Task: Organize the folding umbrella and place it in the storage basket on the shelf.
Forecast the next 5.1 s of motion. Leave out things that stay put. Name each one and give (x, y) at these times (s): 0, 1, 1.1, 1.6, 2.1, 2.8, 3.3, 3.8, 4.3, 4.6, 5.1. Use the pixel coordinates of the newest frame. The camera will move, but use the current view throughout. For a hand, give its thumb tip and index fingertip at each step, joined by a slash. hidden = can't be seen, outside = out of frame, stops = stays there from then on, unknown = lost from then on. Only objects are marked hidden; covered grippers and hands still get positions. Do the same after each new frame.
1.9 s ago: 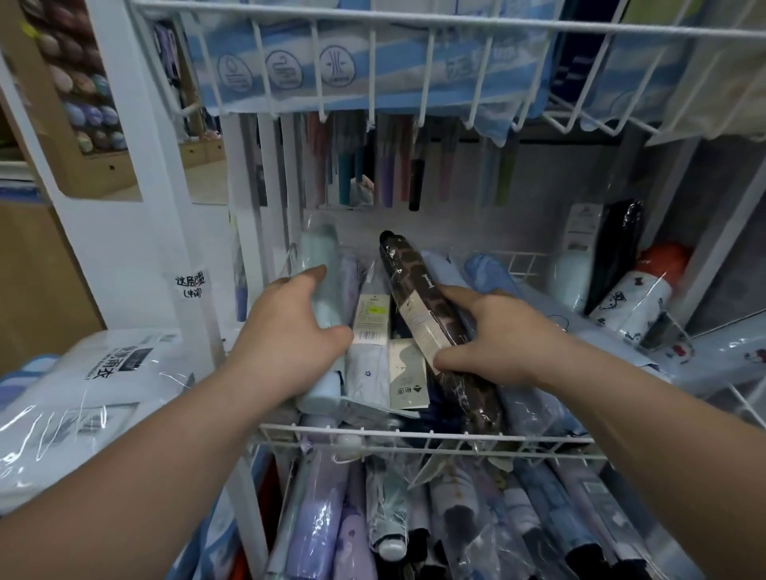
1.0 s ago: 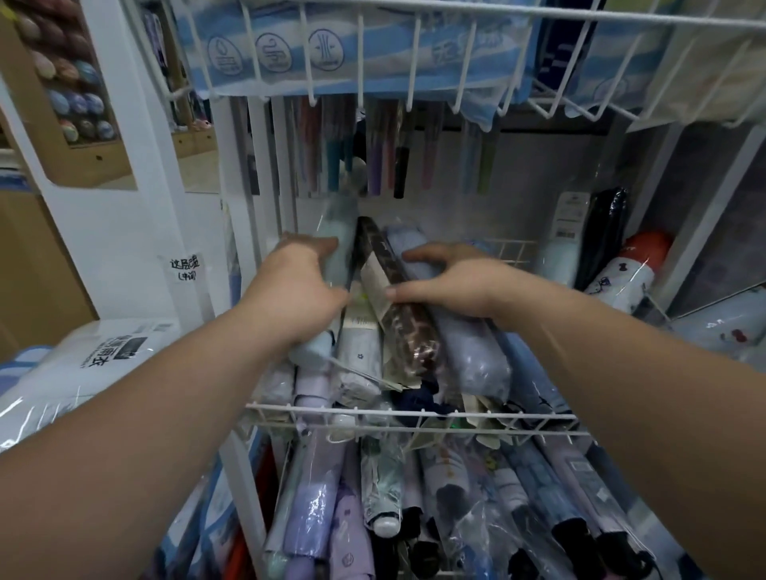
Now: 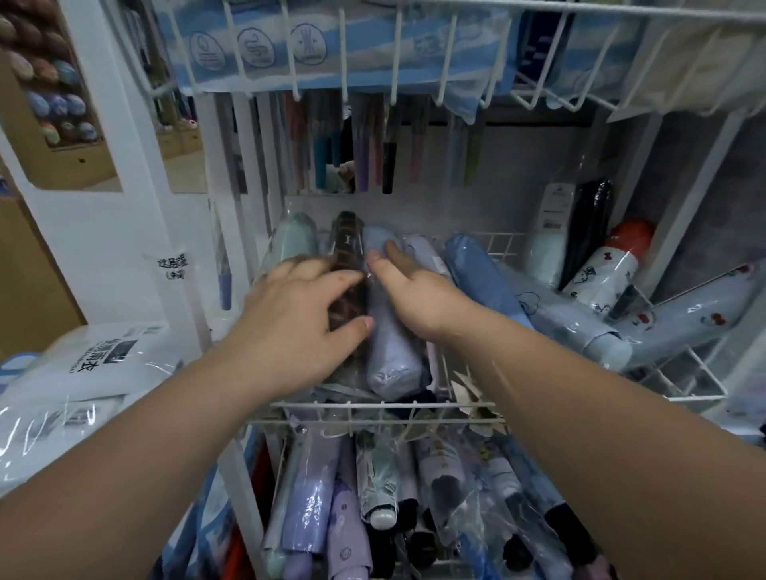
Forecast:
brown H-pattern folding umbrella: (346, 293) (348, 275) stops
periwinkle plastic-wrapped folding umbrella: (389, 313) (409, 277) stops
blue folding umbrella with black handle: (488, 285) (537, 316) (533, 313) (429, 246) (301, 271) (288, 282) stops
grey cartoon-print folding umbrella: (563, 317) (568, 324) (572, 320) (480, 259) (365, 269) (370, 275) stops
pale lilac plastic-wrapped folding umbrella: (429, 263) (429, 263) (429, 263) (429, 263) (429, 263) (429, 263) (461, 312) (455, 350) (465, 347) (462, 377) (462, 377)
white Hello Kitty umbrella with red tip: (604, 273) (604, 273) (604, 273) (604, 273) (604, 273) (604, 273) (604, 273) (604, 273) (583, 322) (575, 316) (539, 303)
left hand: (378, 313)/(367, 268) (539, 313)/(491, 267) (527, 312)/(484, 263) (419, 231)/(404, 185) (311, 266)/(304, 232) (511, 270)/(490, 243) (470, 311)/(457, 275) (457, 330)/(455, 319) (486, 361)/(475, 318) (585, 333)/(582, 282) (541, 325)/(535, 258)
right hand: (365, 252)/(382, 241) (527, 311)/(516, 262) (532, 301)/(521, 257) (459, 244)/(466, 206) (356, 244)/(372, 221) (493, 285)/(489, 267) (465, 308)/(452, 266) (468, 338)/(460, 323) (567, 321)/(600, 305) (585, 324)/(597, 284) (574, 319)/(569, 282)

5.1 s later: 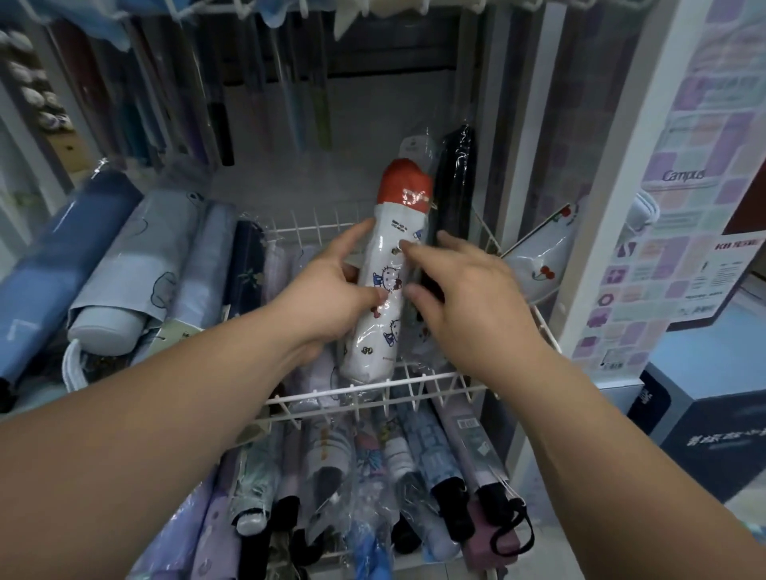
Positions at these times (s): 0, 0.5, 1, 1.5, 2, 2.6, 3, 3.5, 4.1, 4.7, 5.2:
periwinkle plastic-wrapped folding umbrella: (203, 269) (203, 269) (203, 269) (203, 269) (203, 269) (203, 269) (203, 269) (175, 294) (195, 303) (317, 250) (351, 311)
blue folding umbrella with black handle: (57, 275) (57, 275) (57, 275) (57, 275) (57, 275) (57, 275) (57, 275) (57, 275) (68, 291) (182, 257) (287, 272)
grey cartoon-print folding umbrella: (139, 265) (139, 265) (139, 265) (139, 265) (134, 245) (287, 235) (264, 300) (264, 303) (289, 370) stops
pale lilac plastic-wrapped folding umbrella: (314, 365) (314, 365) (303, 295) (296, 319) hidden hidden hidden hidden hidden hidden hidden
white Hello Kitty umbrella with red tip: (387, 273) (358, 306) (344, 320) (338, 314) (306, 255) stops
left hand: (386, 297)/(377, 222) (344, 313)/(346, 266) (327, 382)/(312, 348) (321, 335)/(313, 297) (115, 251)/(130, 236) (305, 275)/(286, 214) (244, 307)/(256, 281) (162, 300)/(177, 292) (92, 314)/(60, 239) (165, 254)/(168, 191) (277, 265)/(268, 224)
right hand: (410, 287)/(406, 245) (348, 296)/(363, 250) (348, 339)/(350, 271) (334, 306)/(352, 266) (144, 230)/(173, 217) (297, 238)/(314, 196) (273, 306)/(289, 262) (272, 305)/(287, 271) (146, 286)/(201, 238) (303, 220)/(316, 188) (328, 218)/(336, 233)

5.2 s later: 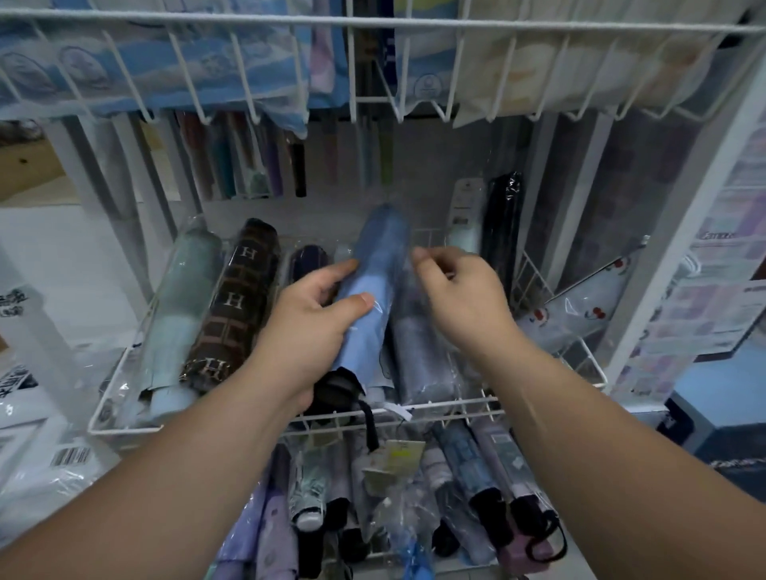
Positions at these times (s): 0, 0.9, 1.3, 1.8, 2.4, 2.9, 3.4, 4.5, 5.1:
periwinkle plastic-wrapped folding umbrella: (419, 335) (432, 371) stops
blue folding umbrella with black handle: (367, 299) (376, 264) (410, 239) (390, 298) (375, 271) stops
cherry-print folding umbrella: (580, 305) (580, 305) (580, 305) (580, 305) (580, 305) (603, 318) (560, 265) (547, 273) (541, 278)
pale mint umbrella with white label: (464, 218) (464, 218) (464, 218) (464, 218) (464, 218) (464, 218) (464, 218) (477, 273) (473, 348)
left hand: (368, 296)/(356, 258) (377, 366)/(346, 247) (408, 332)/(392, 258) (358, 325)/(359, 277) (449, 307)/(444, 272) (550, 333)/(565, 281) (515, 275)/(510, 238) (473, 267)/(452, 194) (472, 349)/(452, 305)
right hand: (408, 255)/(408, 266) (376, 278)/(372, 265) (404, 292)/(409, 262) (387, 335)/(395, 283) (528, 305)/(542, 286) (564, 334)/(574, 306) (513, 313)/(545, 246) (515, 290)/(544, 243) (509, 295)/(536, 247)

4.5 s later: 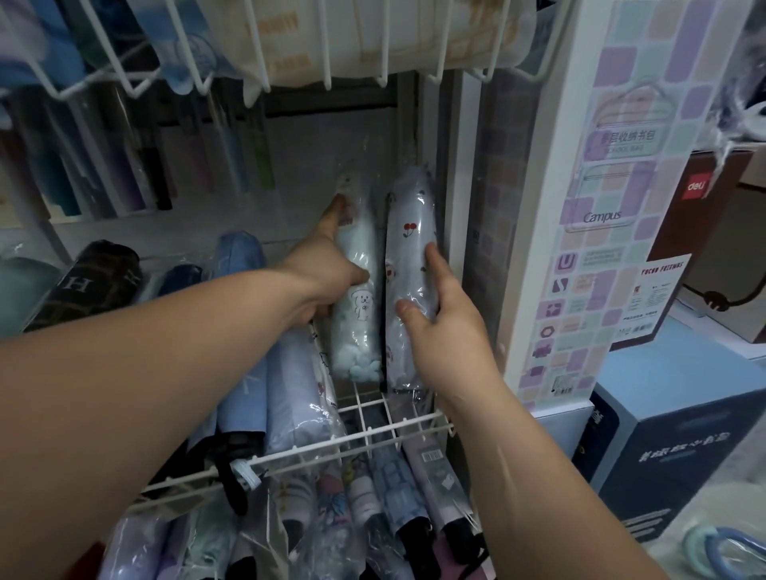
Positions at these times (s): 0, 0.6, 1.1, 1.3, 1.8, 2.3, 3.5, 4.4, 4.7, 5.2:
cherry-print folding umbrella: (410, 277) (401, 284) (386, 280) (346, 276) (248, 259) (224, 258) (243, 282) (413, 310) (400, 332) (356, 335)
pale mint umbrella with white label: (357, 281) (356, 370) (345, 375) stops
black plastic-wrapped folding umbrella: (398, 231) (398, 231) (398, 231) (398, 231) (398, 277) (386, 303) (387, 339) (364, 302) stops
left hand: (369, 273)/(339, 193) (369, 368)/(351, 318) (382, 282)/(374, 229) (376, 274)/(343, 216) (306, 253)/(265, 184) (300, 263)/(274, 200) (310, 266)/(291, 209) (431, 333)/(410, 271) (435, 347)/(430, 296) (430, 364)/(425, 309)
right hand: (406, 296)/(434, 240) (400, 303)/(426, 245) (390, 301)/(417, 242) (371, 295)/(390, 248) (387, 302)/(407, 239) (380, 332)/(396, 261) (389, 342)/(391, 310) (443, 319)/(429, 294) (445, 326)/(432, 292) (460, 400)/(438, 386)

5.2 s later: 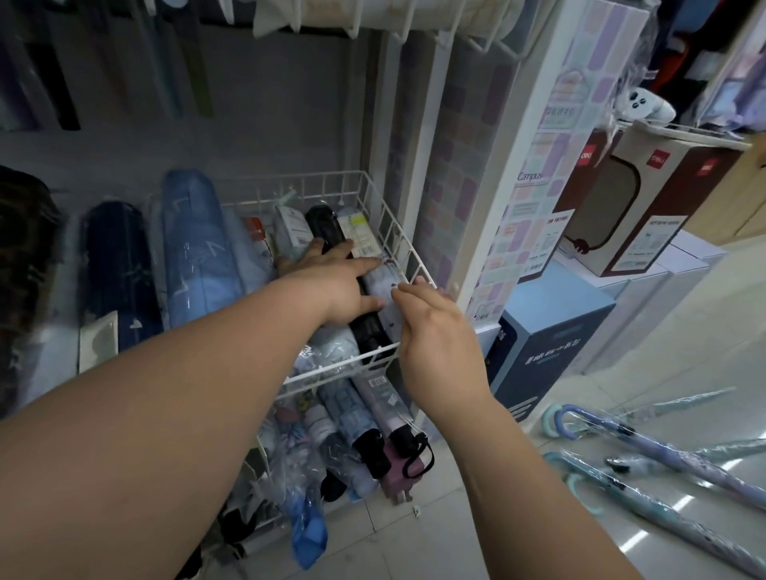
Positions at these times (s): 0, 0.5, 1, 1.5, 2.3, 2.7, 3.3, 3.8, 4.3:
brown H-pattern folding umbrella: (18, 275) (18, 275) (18, 275) (18, 275) (18, 275) (18, 275) (18, 275) outside (147, 217)
blue folding umbrella with black handle: (197, 254) (197, 254) (209, 283) (321, 243) (386, 261) (392, 257) (367, 249) stops
left hand: (387, 299)/(378, 252) (250, 259)/(238, 203) (195, 274)/(182, 216) (336, 254)/(307, 183) (395, 258)/(368, 219) (423, 294)/(376, 222) (255, 310)/(247, 250) outside (134, 229)/(122, 167)
right hand: (418, 325)/(399, 316) (333, 297)/(342, 265) (207, 272)/(214, 246) (347, 249)/(340, 205) (462, 282)/(468, 261) (460, 284)/(471, 265) (295, 306)/(310, 263) outside/(11, 229) (148, 204)/(152, 156)

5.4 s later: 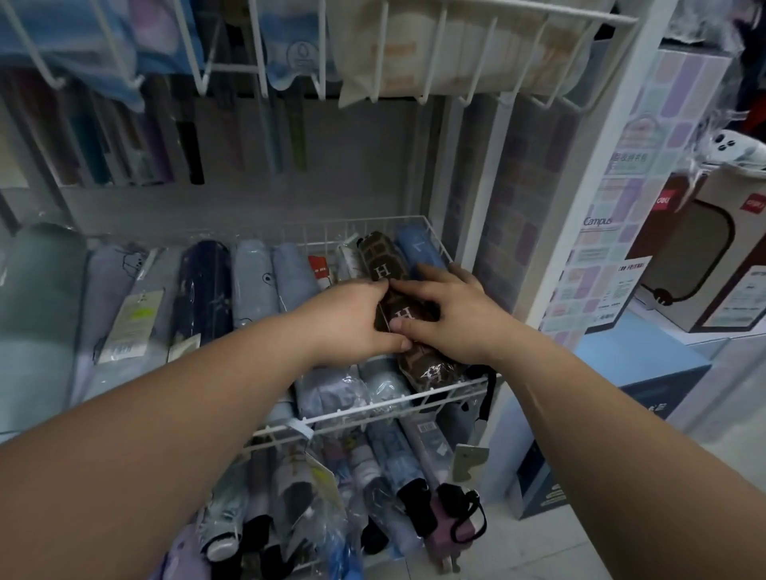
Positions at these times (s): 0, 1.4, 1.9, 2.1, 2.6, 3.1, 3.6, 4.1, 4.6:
sage green folding umbrella: (38, 323) outside (6, 312) (25, 258) (323, 269) (353, 298) (341, 317) (345, 318) (328, 320)
brown H-pattern folding umbrella: (407, 313) (389, 327) stops
left hand: (410, 345)/(396, 289) (45, 335)/(12, 275) (31, 366)/outside (51, 338)/outside (340, 290)/(307, 222) (352, 318)/(353, 263) (368, 366)/(350, 292) (363, 381)/(346, 284) (321, 374)/(303, 284)
right hand: (389, 320)/(389, 276) (80, 310)/(107, 286) (35, 336)/(50, 281) (54, 292)/(64, 226) (336, 265)/(341, 231) (359, 301)/(359, 265) (345, 309)/(341, 265) (346, 314)/(342, 268) (356, 319)/(357, 286)

